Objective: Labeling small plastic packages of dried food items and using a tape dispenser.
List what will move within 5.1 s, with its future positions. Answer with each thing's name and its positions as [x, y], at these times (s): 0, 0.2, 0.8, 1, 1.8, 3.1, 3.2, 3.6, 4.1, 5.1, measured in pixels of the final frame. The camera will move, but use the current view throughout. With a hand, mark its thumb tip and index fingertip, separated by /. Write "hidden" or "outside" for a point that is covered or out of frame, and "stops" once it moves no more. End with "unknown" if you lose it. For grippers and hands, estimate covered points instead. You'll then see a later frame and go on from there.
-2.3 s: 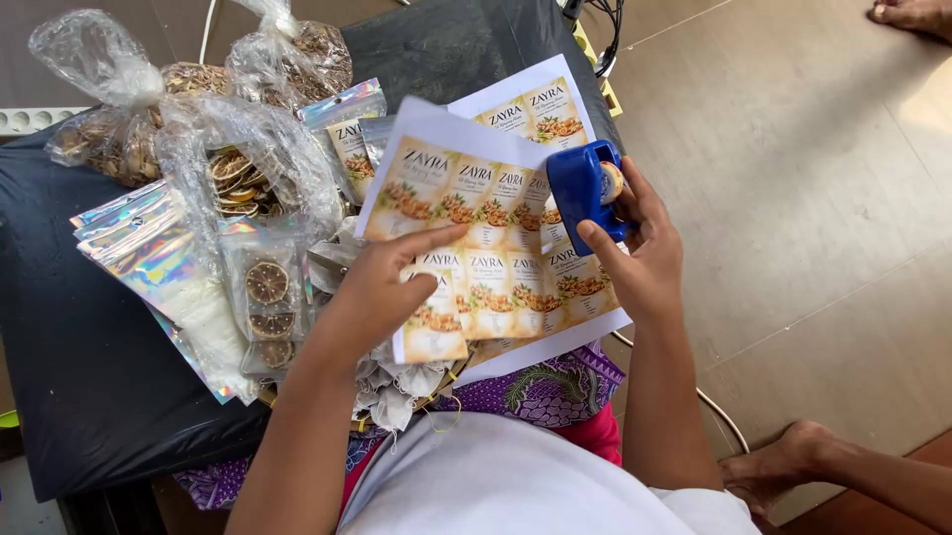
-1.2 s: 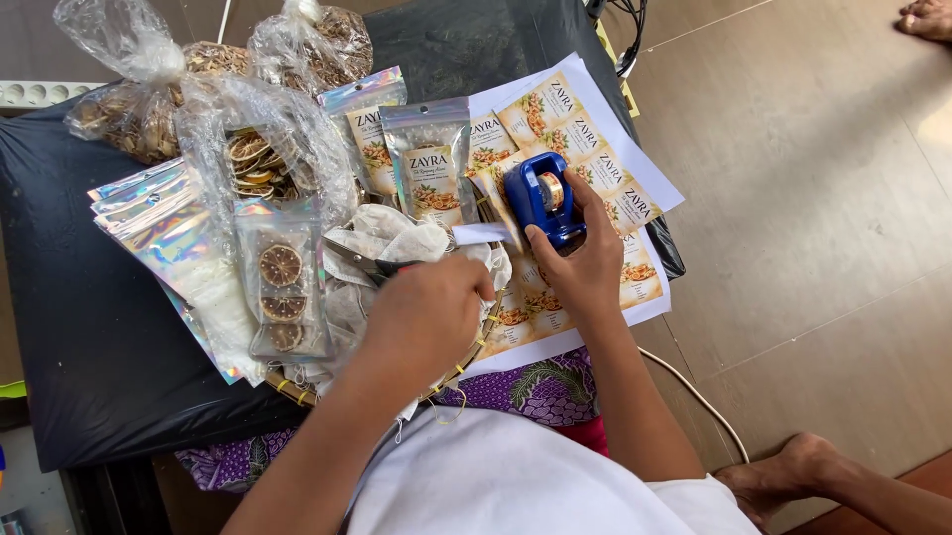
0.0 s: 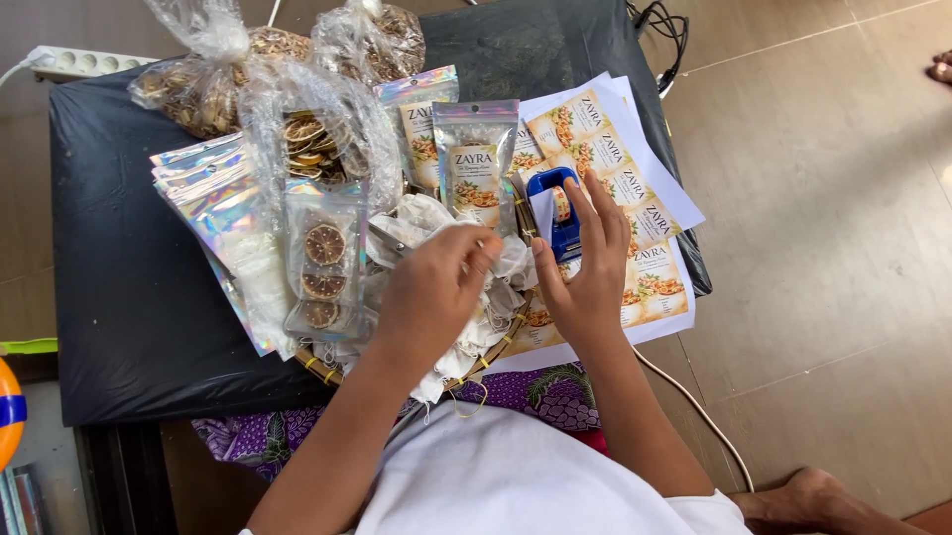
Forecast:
single ZAYRA label: hidden hidden [401, 267] [414, 269] [355, 244] [341, 215] [338, 216] [344, 213] [354, 210] [357, 210]
left hand: [496, 248]/[492, 244] [391, 206]/[418, 182] [401, 259]/[387, 217] [420, 282]/[401, 251] [371, 260]/[346, 249] [378, 234]/[360, 217] [373, 233]/[359, 218] [380, 241]/[367, 224] [379, 243]/[368, 220] [379, 243]/[371, 230]
right hand: [537, 236]/[565, 183] [441, 305]/[459, 250] [435, 263]/[434, 255] [445, 255]/[447, 224] [440, 296]/[432, 256] [410, 339]/[421, 261] [412, 343]/[421, 264] [416, 339]/[422, 264] stops

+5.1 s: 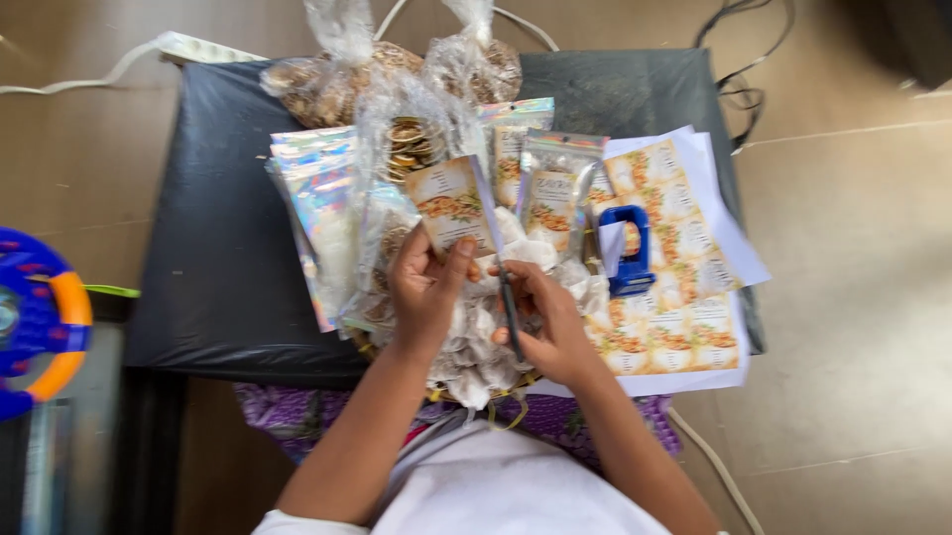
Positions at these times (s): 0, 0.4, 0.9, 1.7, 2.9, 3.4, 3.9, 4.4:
left hand: [468, 242]/[461, 229] [468, 237]/[465, 230] [466, 244]/[462, 231] [461, 247]/[455, 227] [464, 242]/[449, 213] [462, 241]/[423, 193] [476, 247]/[441, 196] [485, 254]/[454, 204]
right hand: [485, 336]/[494, 273] [484, 337]/[493, 275] [497, 336]/[484, 279] [481, 347]/[491, 284] [485, 320]/[486, 279] stops

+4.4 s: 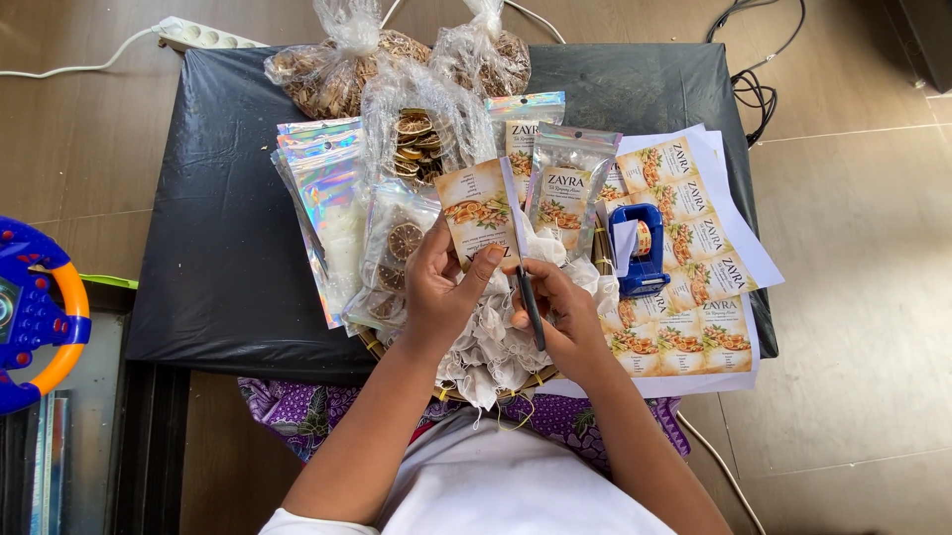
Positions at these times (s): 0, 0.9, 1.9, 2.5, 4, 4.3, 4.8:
single ZAYRA label: [479, 215] [472, 219] [479, 224] [486, 233] [487, 238] [493, 248] [494, 247]
left hand: [499, 252]/[468, 200] [470, 240]/[420, 203] [485, 254]/[466, 197] [479, 254]/[474, 207] [482, 241]/[468, 198] [495, 250]/[482, 203] [492, 251]/[476, 199]

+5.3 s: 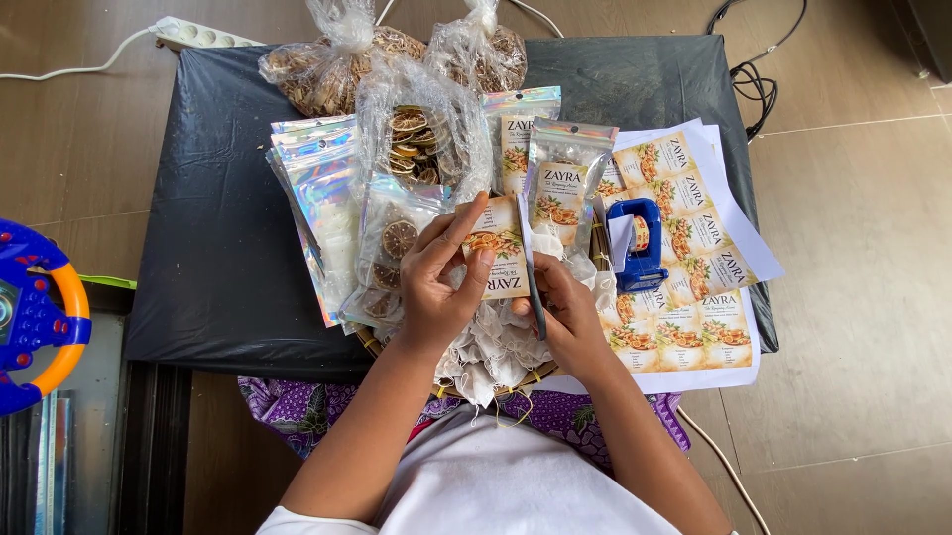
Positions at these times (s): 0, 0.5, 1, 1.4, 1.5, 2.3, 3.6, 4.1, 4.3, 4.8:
single ZAYRA label: [492, 247] [491, 247] [492, 249] [491, 248] [491, 248] [493, 246] [488, 214] [457, 210] [472, 231] [375, 177]
red and black scissors: [531, 273] [529, 273] [531, 274] [528, 273] [528, 273] [527, 272] [514, 288] [512, 286] [508, 290] [437, 277]
left hand: [488, 249]/[476, 199] [479, 246]/[477, 200] [478, 247]/[481, 202] [477, 243]/[479, 199] [476, 243]/[479, 198] [475, 242]/[479, 199] [513, 258]/[440, 173] [467, 249]/[401, 186] [473, 263]/[422, 205] [411, 224]/[304, 152]
right hand: [509, 298]/[509, 258] [510, 303]/[511, 260] [510, 299]/[511, 254] [511, 299]/[512, 247] [511, 299]/[512, 247] [507, 299]/[512, 244] [495, 312]/[505, 260] [499, 310]/[508, 258] [494, 303]/[500, 260] [449, 297]/[438, 247]

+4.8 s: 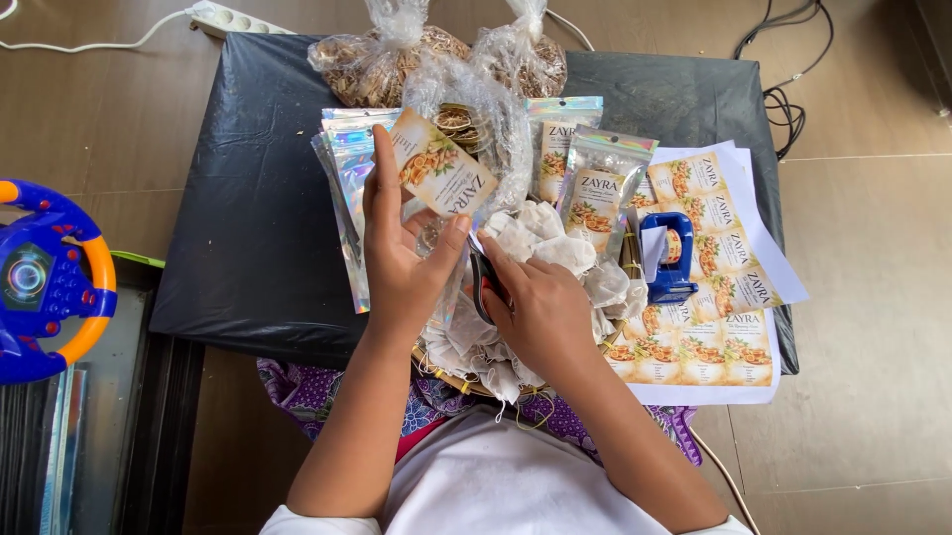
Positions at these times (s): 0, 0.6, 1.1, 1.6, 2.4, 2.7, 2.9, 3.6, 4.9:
single ZAYRA label: [439, 165] [435, 158] [436, 157] [371, 161] [345, 173] [353, 177] [366, 178] [425, 179] [579, 231]
red and black scissors: [479, 270] [478, 269] [507, 269] [426, 259] [389, 268] [397, 276] stops
clear pouch of dried citrus slices: [439, 256] [439, 256] [439, 256] [439, 256] [439, 256] [439, 256] [439, 256] [442, 235] [451, 216]
thin white paper strip: [473, 238] [480, 237] [469, 222] [373, 212] [361, 221] [365, 220] [372, 220] [450, 247] [648, 237]
left hand: [466, 214]/[375, 135] [445, 209]/[380, 132] [455, 201]/[376, 132] [392, 199]/[314, 135] [364, 209]/[311, 150] [374, 212]/[316, 152] [385, 212]/[329, 157] [446, 224]/[382, 146] [571, 270]/[562, 198]
right hand: [488, 291]/[483, 240] [481, 294]/[494, 226] [512, 297]/[525, 271] [419, 274]/[434, 258] [400, 289]/[379, 239] [417, 316]/[388, 229] [429, 301]/[391, 229] [469, 267]/[489, 227] [663, 254]/[664, 244]

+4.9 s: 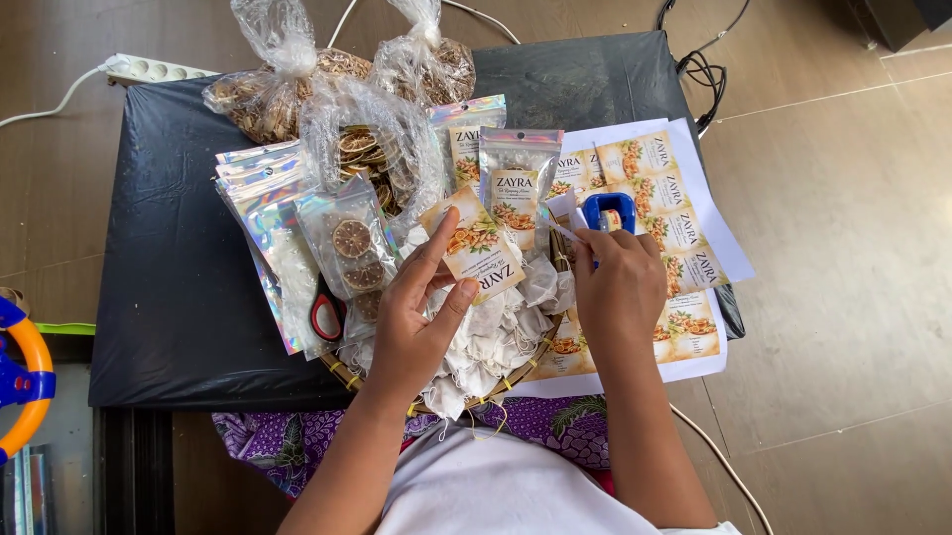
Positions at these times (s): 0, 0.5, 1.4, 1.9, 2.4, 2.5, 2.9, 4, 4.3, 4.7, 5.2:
blue tape dispenser: [610, 223] [607, 225] [607, 225] [593, 229] [586, 238] stops
single ZAYRA label: [472, 244] [463, 243] [450, 245] [438, 251] [439, 257] [441, 253] [397, 273] [525, 211] [556, 228] [555, 233] [555, 237]
clear pouch of dried citrus slices: [350, 241] [350, 241] [350, 241] [350, 241] [350, 241] [350, 241] [350, 254] [418, 217] [407, 229] [408, 242] [410, 244]
left hand: [470, 284]/[449, 213] [461, 283]/[441, 216] [450, 282]/[431, 217] [437, 279]/[420, 216] [389, 264]/[347, 192] [333, 253]/[282, 201] [354, 268]/[268, 206] [399, 276]/[373, 232] [368, 261]/[346, 226] [361, 252]/[348, 233] [367, 262]/[353, 235]
right hand: [583, 245]/[582, 235] [589, 247]/[587, 229] [575, 251]/[608, 193] [569, 226]/[609, 182] [451, 266]/[460, 261] [456, 263]/[461, 264] [421, 277]/[426, 280] [523, 234]/[563, 218] stops

